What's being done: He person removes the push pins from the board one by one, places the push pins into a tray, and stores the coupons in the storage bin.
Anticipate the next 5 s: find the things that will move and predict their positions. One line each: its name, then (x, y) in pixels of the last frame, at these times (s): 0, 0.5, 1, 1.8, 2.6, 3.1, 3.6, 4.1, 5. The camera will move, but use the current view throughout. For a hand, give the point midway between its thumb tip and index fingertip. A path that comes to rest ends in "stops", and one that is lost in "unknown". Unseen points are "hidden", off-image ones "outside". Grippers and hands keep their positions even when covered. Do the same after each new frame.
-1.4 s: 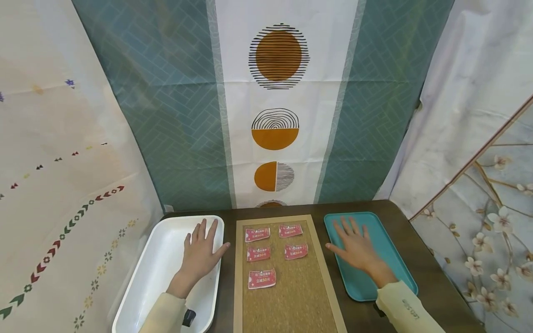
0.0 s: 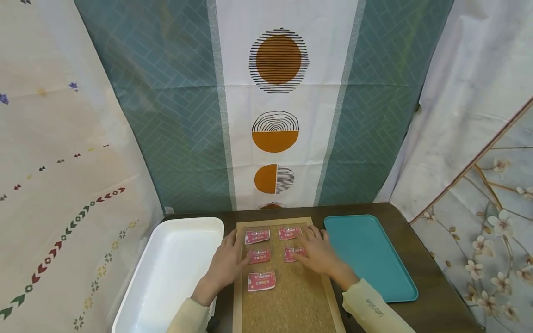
left hand: (245, 242) (251, 250) (253, 261) (251, 269) (250, 277) stops
right hand: (291, 244) (282, 249) (271, 260) (261, 273) (259, 276) stops

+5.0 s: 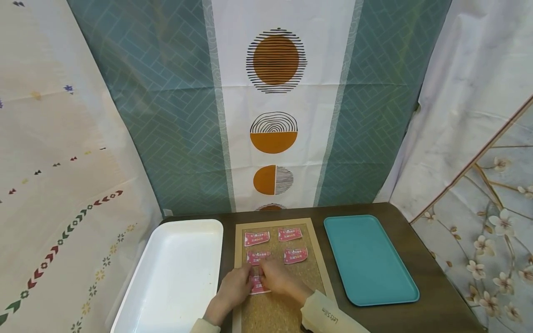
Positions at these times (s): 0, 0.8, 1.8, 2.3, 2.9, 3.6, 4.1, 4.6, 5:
pink coupon: (258, 285) (258, 285) (258, 285) (257, 285) (260, 285) (262, 281) (260, 277) (259, 271) (256, 268)
small push pin: hidden hidden hidden hidden (261, 276) (265, 273) (271, 271) (278, 268) (282, 266)
left hand: (249, 279) (250, 280) (250, 280) (250, 280) (251, 280) (249, 276) (249, 271) (247, 264) (244, 263)
right hand: (258, 279) (258, 279) (257, 278) (255, 279) (258, 279) (261, 276) (266, 273) (274, 270) (278, 268)

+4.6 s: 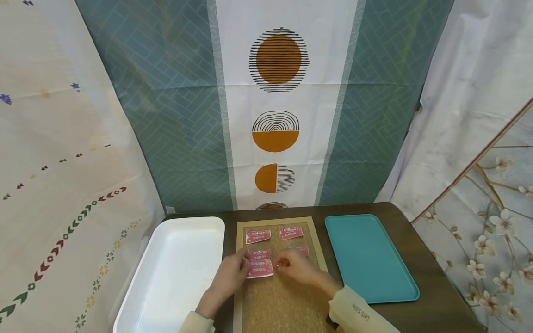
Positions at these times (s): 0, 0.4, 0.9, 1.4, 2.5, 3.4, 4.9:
pink coupon: (260, 268) (257, 265) (250, 262) (242, 258) (223, 253) (207, 253) (206, 264)
small push pin: (279, 265) (283, 263) (290, 260) (302, 256) (316, 250) (331, 249) (341, 255)
left hand: (249, 261) (245, 260) (238, 256) (230, 254) (208, 251) (192, 254) (193, 263)
right hand: (274, 268) (279, 265) (286, 263) (298, 258) (315, 252) (328, 249) (338, 256)

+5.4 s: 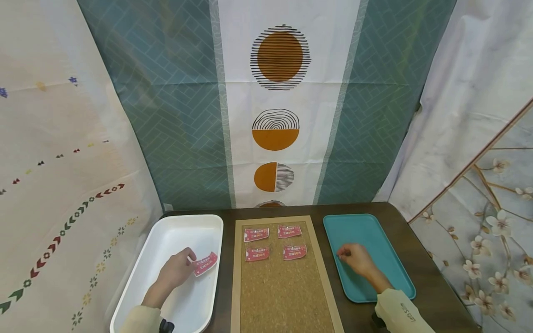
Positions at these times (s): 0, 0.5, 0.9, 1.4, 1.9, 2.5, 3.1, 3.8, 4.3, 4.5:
left hand: (192, 264) (192, 265) (194, 258) (205, 250) (217, 244) (236, 246) (243, 248) stops
right hand: (337, 257) (336, 258) (329, 251) (314, 246) (302, 247) (287, 246) (276, 245) (262, 247) (257, 248) (256, 249)

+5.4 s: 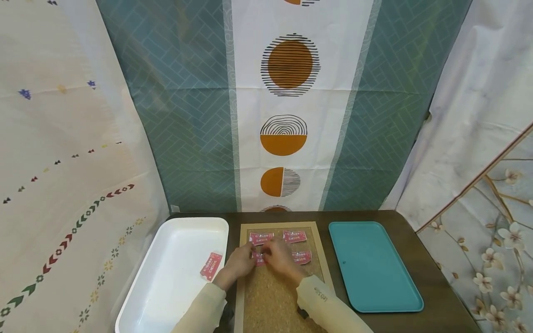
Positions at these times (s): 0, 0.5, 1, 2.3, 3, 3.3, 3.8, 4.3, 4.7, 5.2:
small push pin: hidden hidden hidden hidden hidden hidden (262, 254) (270, 252) (275, 251) (282, 251)
right hand: (260, 255) (260, 254) (259, 255) (260, 256) (258, 255) (257, 256) (258, 256) (265, 253) (270, 252) (279, 252)

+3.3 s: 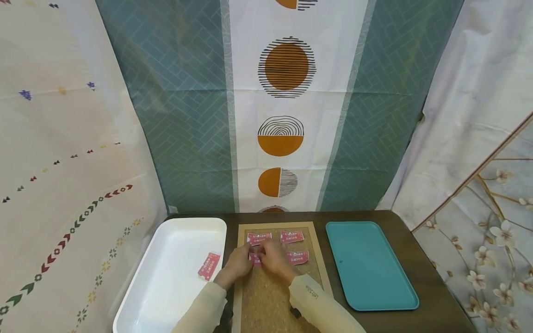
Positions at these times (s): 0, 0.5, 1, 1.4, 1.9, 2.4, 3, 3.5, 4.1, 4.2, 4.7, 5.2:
pink coupon: (256, 258) (256, 258) (259, 257) (259, 255) (258, 250) (255, 244) (249, 239) (245, 242) (238, 244) (238, 244) (234, 245) (232, 245)
small push pin: hidden (260, 253) (267, 251) (272, 251) (279, 250) (286, 249) (296, 246) (304, 246) (310, 247) (312, 247) (319, 248) (324, 252)
left hand: (251, 258) (251, 258) (249, 255) (248, 252) (248, 246) (244, 242) (239, 237) (235, 239) (228, 243) (227, 242) (225, 243) (222, 243)
right hand: (255, 256) (255, 256) (263, 252) (267, 251) (276, 252) (281, 250) (294, 249) (300, 247) (306, 248) (308, 248) (316, 250) (322, 251)

